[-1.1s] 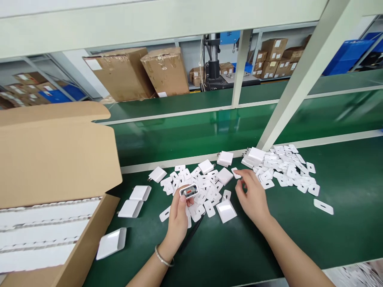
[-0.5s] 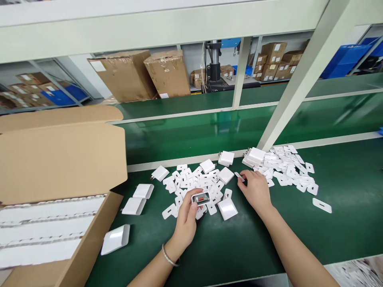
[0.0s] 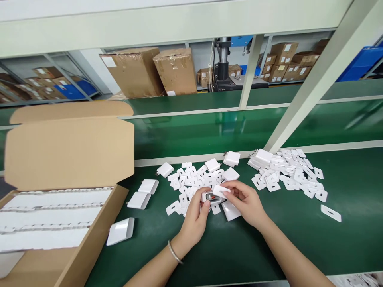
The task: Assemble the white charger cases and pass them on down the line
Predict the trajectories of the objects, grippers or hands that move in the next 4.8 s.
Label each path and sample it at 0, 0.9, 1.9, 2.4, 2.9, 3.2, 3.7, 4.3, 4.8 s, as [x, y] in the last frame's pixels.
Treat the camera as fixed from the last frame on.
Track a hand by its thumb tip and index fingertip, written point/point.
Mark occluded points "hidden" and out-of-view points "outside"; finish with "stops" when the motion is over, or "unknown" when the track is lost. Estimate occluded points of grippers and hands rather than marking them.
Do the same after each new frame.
white charger case: [211, 198] [213, 204] [215, 206] [214, 207] [215, 208] [214, 209] stops
white slotted end cap: [221, 191] [215, 212] [217, 216] [215, 216] [216, 218] [214, 218] [215, 217] [214, 207] [213, 211]
left hand: [208, 198]/[211, 190] [209, 209]/[214, 194] [211, 211]/[221, 204] [209, 213]/[219, 204] [208, 219]/[220, 203] [210, 218]/[219, 204] [208, 217]/[219, 203] [208, 206]/[219, 200] [207, 209]/[216, 199]
right hand: [225, 190]/[221, 186] [216, 205]/[213, 190] [216, 209]/[214, 204] [215, 215]/[212, 203] [219, 217]/[213, 199] [218, 217]/[213, 203] [220, 215]/[212, 198] [219, 205]/[212, 203] [218, 209]/[215, 194]

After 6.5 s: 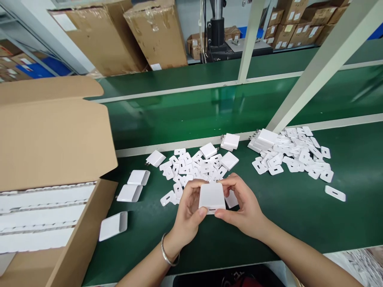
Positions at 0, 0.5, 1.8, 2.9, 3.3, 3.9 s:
white charger case: [212, 197] [214, 191] [210, 196] [212, 196] [211, 201] [210, 189]
white slotted end cap: [212, 211] [216, 198] [213, 209] [213, 211] hidden hidden
left hand: [205, 207]/[207, 187] [212, 205]/[209, 183] [207, 210]/[218, 193] [210, 209]/[218, 196] [210, 215]/[220, 203] [200, 188]/[206, 176]
right hand: [214, 211]/[217, 189] [221, 191]/[217, 181] [217, 205]/[211, 179] [215, 206]/[213, 183] [213, 213]/[210, 186] [215, 199]/[213, 172]

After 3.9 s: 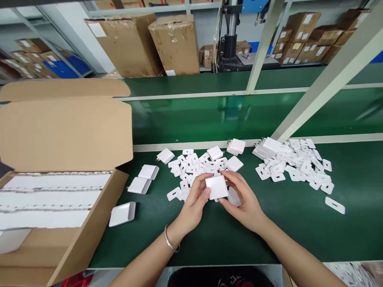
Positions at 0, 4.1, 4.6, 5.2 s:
white charger case: [217, 187] hidden [17, 219] [28, 230]

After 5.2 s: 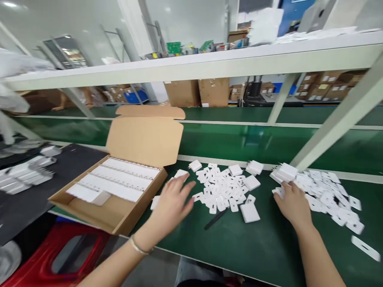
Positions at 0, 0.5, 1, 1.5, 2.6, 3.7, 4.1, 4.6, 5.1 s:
white charger case: [250, 212] [251, 216] [238, 204] [238, 201] [239, 203] [240, 204] stops
white slotted end cap: hidden [279, 200] [264, 193] [243, 201] [242, 205] [241, 209] [241, 208] [241, 206] [242, 211]
left hand: [191, 196]/[194, 184] [255, 225]/[250, 211] [234, 192]/[234, 206] [238, 193]/[235, 204] [241, 202]/[245, 200] [242, 207]/[244, 196] [240, 206]/[247, 198] [234, 199]/[244, 197] [241, 206]/[248, 198]
right hand: [278, 190]/[283, 183] [277, 198]/[282, 197] [266, 195]/[265, 193] [246, 205]/[241, 196] [244, 207]/[240, 198] [246, 200]/[238, 197] [247, 200]/[238, 197] [244, 201]/[238, 199] [242, 202]/[240, 200]

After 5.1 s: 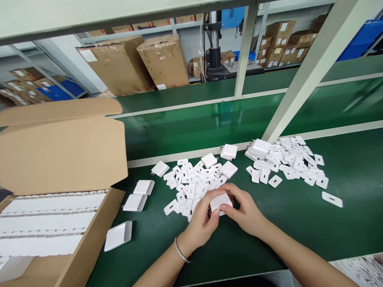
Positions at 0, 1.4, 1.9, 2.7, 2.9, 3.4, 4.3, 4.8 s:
white charger case: [221, 203] outside outside [27, 266] stops
white charger case: [209, 160] [209, 160] [209, 160] [209, 160] [210, 157] [195, 181] [186, 204] [207, 197]
white slotted end cap: hidden hidden [247, 175] [248, 175] [248, 177] [245, 180] [246, 179] [229, 180]
left hand: [220, 207]/[226, 193] outside [22, 258]/outside [218, 165]/[213, 151] [216, 160]/[211, 153] [202, 180]/[193, 168] [202, 196]/[187, 192] [208, 203]/[212, 191]
right hand: [219, 203]/[218, 197] [235, 178]/[241, 167] [241, 175]/[243, 167] [247, 175]/[249, 172] [249, 176]/[249, 173] [245, 181]/[244, 179] [244, 181]/[246, 176] [237, 182]/[225, 176]

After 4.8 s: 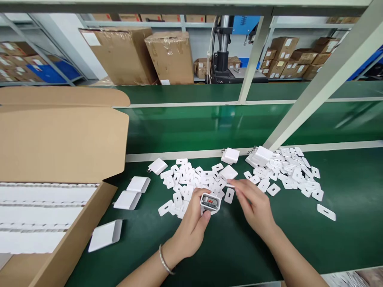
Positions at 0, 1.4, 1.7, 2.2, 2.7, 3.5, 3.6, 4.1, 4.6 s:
white charger case: [210, 203] [215, 203] [216, 205] [217, 206] [215, 206] [216, 209] [215, 210] [214, 210] [209, 206]
white slotted end cap: [231, 186] [214, 214] [217, 218] [218, 215] [214, 214] [216, 222] [215, 223] [213, 223] hidden
left hand: [208, 207]/[213, 195] [207, 214]/[220, 195] [211, 216]/[223, 204] [208, 215]/[223, 202] [209, 207]/[221, 200] [212, 218]/[224, 207] [212, 219]/[223, 207] [207, 219]/[219, 199] [214, 211]/[215, 191]
right hand: [239, 188]/[228, 181] [219, 211]/[217, 191] [220, 212]/[215, 196] [221, 209]/[217, 200] [215, 208]/[215, 200] [216, 217]/[217, 202] [213, 221]/[215, 203] [212, 221]/[213, 199] [213, 215]/[207, 204]

